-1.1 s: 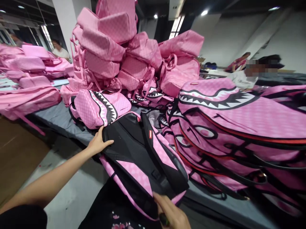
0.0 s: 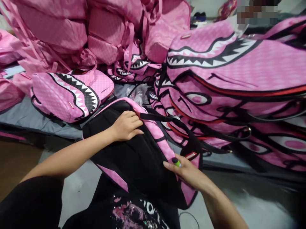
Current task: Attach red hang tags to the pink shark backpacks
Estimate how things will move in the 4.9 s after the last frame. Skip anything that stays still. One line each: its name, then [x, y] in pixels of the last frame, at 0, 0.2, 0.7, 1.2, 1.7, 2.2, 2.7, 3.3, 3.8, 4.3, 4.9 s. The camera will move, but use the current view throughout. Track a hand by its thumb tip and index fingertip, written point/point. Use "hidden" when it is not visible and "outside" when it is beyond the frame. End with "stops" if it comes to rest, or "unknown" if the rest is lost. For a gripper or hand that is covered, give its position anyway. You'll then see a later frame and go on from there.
pink shark backpack with black back panel: [139, 153] [141, 152] [140, 143] [134, 135] [129, 132] [128, 130] [127, 128] [127, 131] [127, 131] [128, 131] [137, 134]
green pen-shaped tool with black cap: [176, 162] [173, 161] [167, 143] [177, 142] [171, 140] [171, 136] [169, 137] [169, 139] [173, 138] [169, 141] [183, 157]
left hand: [144, 134]/[141, 126] [148, 137]/[144, 130] [146, 134]/[141, 127] [151, 140]/[148, 136] [148, 136]/[147, 137] [147, 135]/[147, 136] [147, 135]/[147, 137] [147, 134]/[147, 136] [148, 135]/[147, 136] [148, 135]/[147, 136] [152, 146]/[137, 139]
right hand: [160, 160]/[161, 159] [162, 158]/[166, 161] [179, 134]/[156, 135] [161, 134]/[161, 137] [156, 135]/[158, 136] [155, 132]/[157, 135] [155, 133]/[158, 135] [155, 134]/[158, 136] [157, 133]/[159, 135] [156, 136]/[158, 136] [158, 144]/[157, 133]

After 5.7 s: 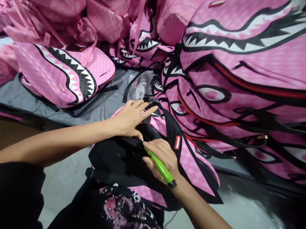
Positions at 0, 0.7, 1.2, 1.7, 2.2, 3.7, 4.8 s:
pink shark backpack with black back panel: [151, 159] [146, 150] [140, 145] [138, 142] [138, 142] [141, 138] [143, 149]
green pen-shaped tool with black cap: [159, 165] [153, 139] [154, 138] [151, 138] [149, 136] hidden [135, 131]
left hand: [142, 135]/[157, 108] [142, 126]/[155, 108] [142, 124]/[155, 108] [144, 125]/[157, 108] [140, 122]/[154, 108] [126, 123]/[145, 105] [121, 120]/[136, 102]
right hand: [144, 158]/[142, 146] [147, 140]/[146, 135] [151, 138]/[143, 132] [146, 137]/[142, 132] [145, 136]/[144, 133] unknown

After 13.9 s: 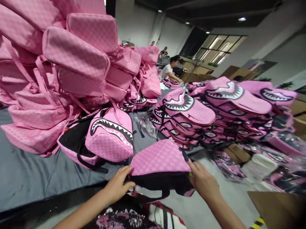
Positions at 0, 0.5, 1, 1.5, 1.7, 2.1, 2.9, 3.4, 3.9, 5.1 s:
pink shark backpack with black back panel: [160, 169] [145, 157] [153, 155] [171, 178] [168, 177] [172, 175] [176, 173] [171, 173] [179, 176] [182, 171]
green pen-shaped tool with black cap: [191, 175] [154, 141] [155, 143] [156, 146] [156, 146] [161, 154] [162, 153] [166, 154] [166, 155] [173, 155]
left hand: [131, 186]/[132, 170] [139, 171]/[130, 164] [141, 165]/[134, 164] [164, 164]/[161, 157] [159, 164]/[157, 162] [166, 166]/[161, 165] [171, 171]/[169, 166] [171, 165]/[164, 164] [163, 163]/[166, 146] [165, 157]/[167, 146]
right hand: [189, 171]/[183, 164] [154, 138]/[153, 138] unknown

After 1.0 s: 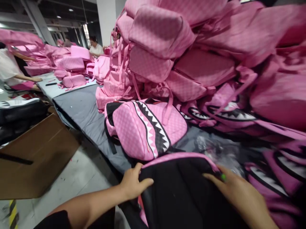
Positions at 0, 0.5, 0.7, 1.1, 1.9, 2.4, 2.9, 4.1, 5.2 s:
pink shark backpack with black back panel: [186, 194] outside outside outside outside outside outside outside outside
green pen-shaped tool with black cap: [208, 180] [208, 187] [211, 196] [213, 221] [219, 224] outside outside outside outside
left hand: [148, 179]/[142, 170] outside/[202, 213] [188, 226]/[186, 217] outside outside outside outside/[248, 222] outside outside/[247, 218]

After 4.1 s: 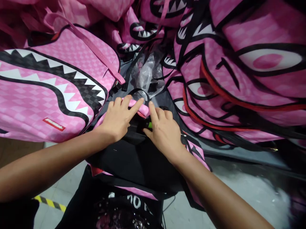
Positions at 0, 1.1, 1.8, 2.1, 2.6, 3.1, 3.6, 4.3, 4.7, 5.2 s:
pink shark backpack with black back panel: [141, 159] [147, 161] [146, 161] [146, 159] [138, 156] [140, 155] [141, 160] [136, 145] [138, 150] [138, 156]
green pen-shaped tool with black cap: [150, 125] [146, 124] [148, 125] [148, 123] [188, 146] [136, 129] [198, 100] [150, 92] [150, 93] [181, 78]
left hand: [127, 121]/[142, 100] [120, 128]/[134, 94] [114, 119]/[130, 93] [118, 124]/[131, 92] [116, 120]/[132, 94] [115, 118]/[131, 94] [113, 121]/[129, 97] [110, 117]/[126, 97] stops
right hand: [145, 126]/[148, 101] [142, 127]/[149, 105] [142, 127]/[149, 106] [142, 126]/[149, 106] [164, 126]/[168, 108] [127, 128]/[126, 127] [174, 95]/[165, 94] [150, 92]/[149, 92] [153, 90]/[151, 91] [168, 80]/[166, 84]

